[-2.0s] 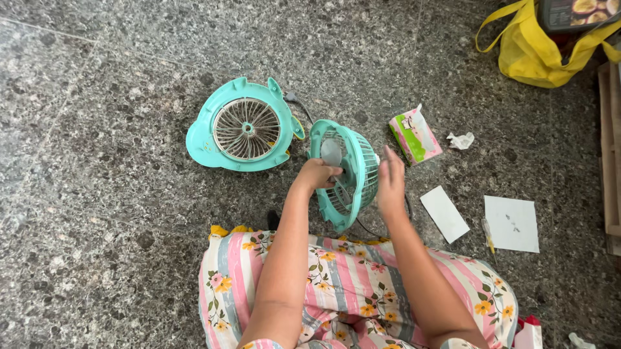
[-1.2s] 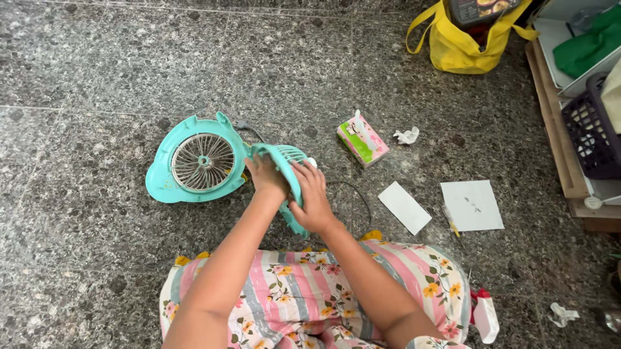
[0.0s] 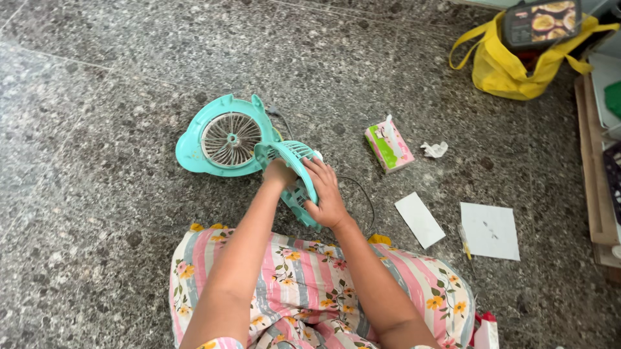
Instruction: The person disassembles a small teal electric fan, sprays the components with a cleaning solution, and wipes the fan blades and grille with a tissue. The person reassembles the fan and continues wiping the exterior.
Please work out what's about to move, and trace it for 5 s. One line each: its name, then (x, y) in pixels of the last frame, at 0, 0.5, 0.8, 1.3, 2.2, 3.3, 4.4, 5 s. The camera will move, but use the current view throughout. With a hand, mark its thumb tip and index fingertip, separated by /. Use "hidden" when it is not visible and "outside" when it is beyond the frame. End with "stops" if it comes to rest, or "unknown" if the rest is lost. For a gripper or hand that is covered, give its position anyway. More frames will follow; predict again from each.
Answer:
teal fan body with blades and rear grille: (294, 177) (286, 182) (285, 175) (282, 174) (283, 172) (282, 176) (272, 163) (272, 170)
white wiping tissue: hidden hidden hidden hidden hidden hidden (308, 159) (312, 185)
left hand: (300, 169)/(291, 161) (262, 170)/(266, 170) (253, 171)/(258, 179) (284, 178)/(282, 170) (228, 152)/(231, 154) (283, 172)/(267, 160) (226, 144)/(231, 149) (228, 152)/(230, 158)
right hand: (308, 202)/(301, 166) (309, 196)/(304, 169) (310, 179)/(313, 160) (307, 180)/(307, 161) (313, 179)/(312, 161) (307, 178)/(305, 160) (335, 164)/(335, 157) (293, 196)/(289, 190)

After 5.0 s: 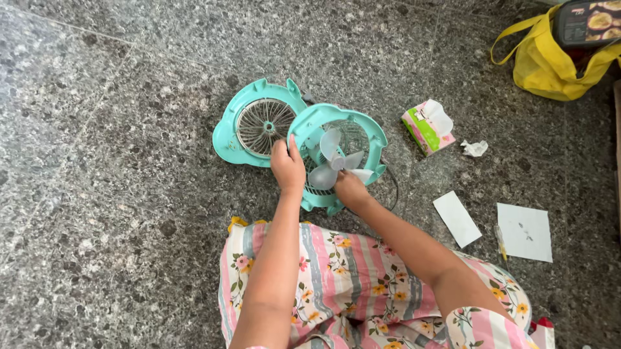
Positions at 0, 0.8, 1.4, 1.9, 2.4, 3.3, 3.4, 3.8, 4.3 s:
teal fan body with blades and rear grille: (336, 157) (335, 150) (333, 149) (330, 149) (332, 147) (329, 146) (330, 147) (333, 152) (338, 150)
white wiping tissue: (359, 175) (371, 175) (373, 175) (378, 172) (390, 189) (361, 155) (360, 159) (349, 186) (368, 143)
left hand: (292, 136)/(291, 143) (297, 134)/(295, 136) (291, 131)/(290, 139) (288, 130)/(287, 144) (288, 128)/(287, 140) (285, 128)/(285, 140) (286, 129)/(286, 142) (290, 131)/(288, 142) (301, 124)/(299, 122)
right hand: (339, 186)/(334, 179) (341, 179)/(338, 172) (342, 175)/(345, 170) (391, 171)/(386, 168) (409, 170)/(400, 165) (363, 175)/(368, 154) (365, 176)/(367, 157) (360, 194)/(356, 187) (373, 148)/(371, 142)

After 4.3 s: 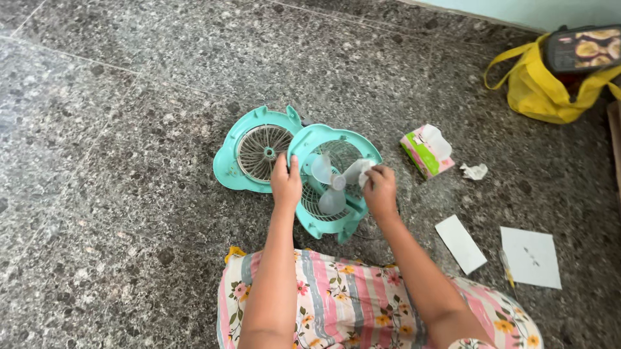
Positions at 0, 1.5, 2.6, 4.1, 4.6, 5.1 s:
teal fan body with blades and rear grille: (334, 180) (341, 184) (337, 180) (330, 193) (355, 213) (332, 158)
white wiping tissue: (364, 172) (318, 184) hidden hidden hidden hidden
grey power cord with plug: (391, 214) (391, 214) (391, 214) (391, 214) (391, 214) (406, 219)
left hand: (295, 157)/(293, 154) (311, 173)/(300, 154) (304, 163)/(301, 154) (308, 163)/(300, 159) (325, 186)/(306, 176) (286, 155)/(278, 161)
right hand: (369, 176)/(366, 170) (321, 183)/(317, 177) (312, 174)/(310, 171) (350, 229)/(345, 217) (392, 218)/(390, 201) (398, 212)/(407, 199)

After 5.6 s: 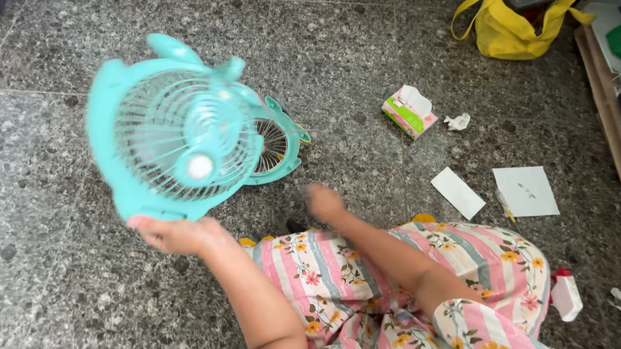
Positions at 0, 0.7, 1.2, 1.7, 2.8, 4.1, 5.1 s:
teal fan body with blades and rear grille: (177, 134) (258, 121) (340, 162) (347, 165) (347, 161) (347, 161) (354, 157)
purple spray bottle with white and red trigger: (565, 295) (565, 295) (565, 295) (565, 295) (522, 191) (419, 196) (416, 202)
grey power cord with plug: (307, 194) (196, 270) (193, 252) stops
left hand: (129, 224)/(139, 209) (204, 179)/(208, 175) (297, 155)/(294, 163) (306, 168)/(295, 169) (417, 238)/(417, 184) (417, 236)/(402, 190) (313, 149)/(309, 164)
right hand: (311, 201)/(310, 197) (258, 245)/(252, 229) (417, 207)/(414, 193) (561, 273)/(613, 268) (561, 201)/(573, 205) (417, 163)/(430, 146) (376, 184)/(375, 175)

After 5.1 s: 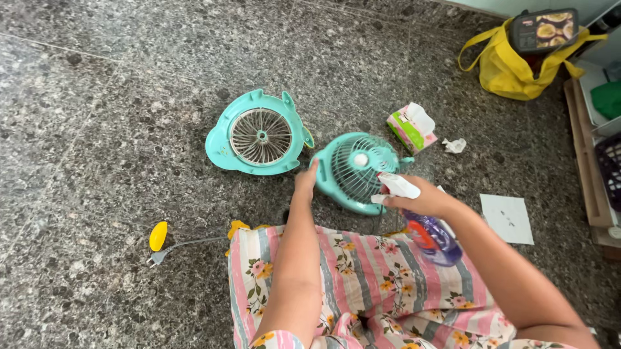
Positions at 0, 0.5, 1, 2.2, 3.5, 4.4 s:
teal fan body with blades and rear grille: (357, 172) (342, 157) (326, 151) (331, 145) (310, 139) (339, 163)
purple spray bottle with white and red trigger: (424, 226) (439, 228) (406, 221) (413, 199) (396, 205) (523, 241)
left hand: (319, 157)/(311, 172) (308, 135)/(307, 147) (290, 131)/(290, 146) (306, 140)/(297, 131) (259, 136)/(255, 138) (294, 144)/(292, 159)
right hand: (385, 202)/(384, 193) (402, 207)/(403, 200) (378, 206)/(377, 198) (391, 181)/(389, 168) (381, 188)/(380, 177) (537, 226)/(561, 223)

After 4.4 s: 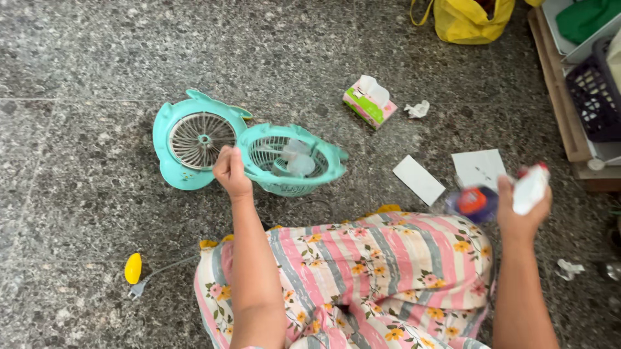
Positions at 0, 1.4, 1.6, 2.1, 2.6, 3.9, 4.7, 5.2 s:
teal fan body with blades and rear grille: (289, 159) (316, 172) (317, 171) (317, 176) (321, 176) (318, 181) (322, 181) (318, 185)
white wiping tissue: hidden (344, 161) (329, 157) (321, 152) (295, 171) hidden (300, 169) (333, 159)
purple spray bottle with white and red trigger: (490, 199) (517, 306) stops
left hand: (237, 150)/(239, 164) (264, 167)/(259, 167) (265, 168)/(257, 168) (291, 171)/(287, 180) (293, 180)/(293, 173) (296, 176)/(285, 171) (296, 177)/(294, 172) (298, 174)/(292, 171)
right hand: (500, 182)/(524, 174) (349, 157)/(347, 144) (334, 164)/(330, 159) (329, 158)/(326, 151) (305, 180)/(298, 176) (290, 173)/(296, 177) (308, 167)/(300, 159) (340, 160)/(333, 153)

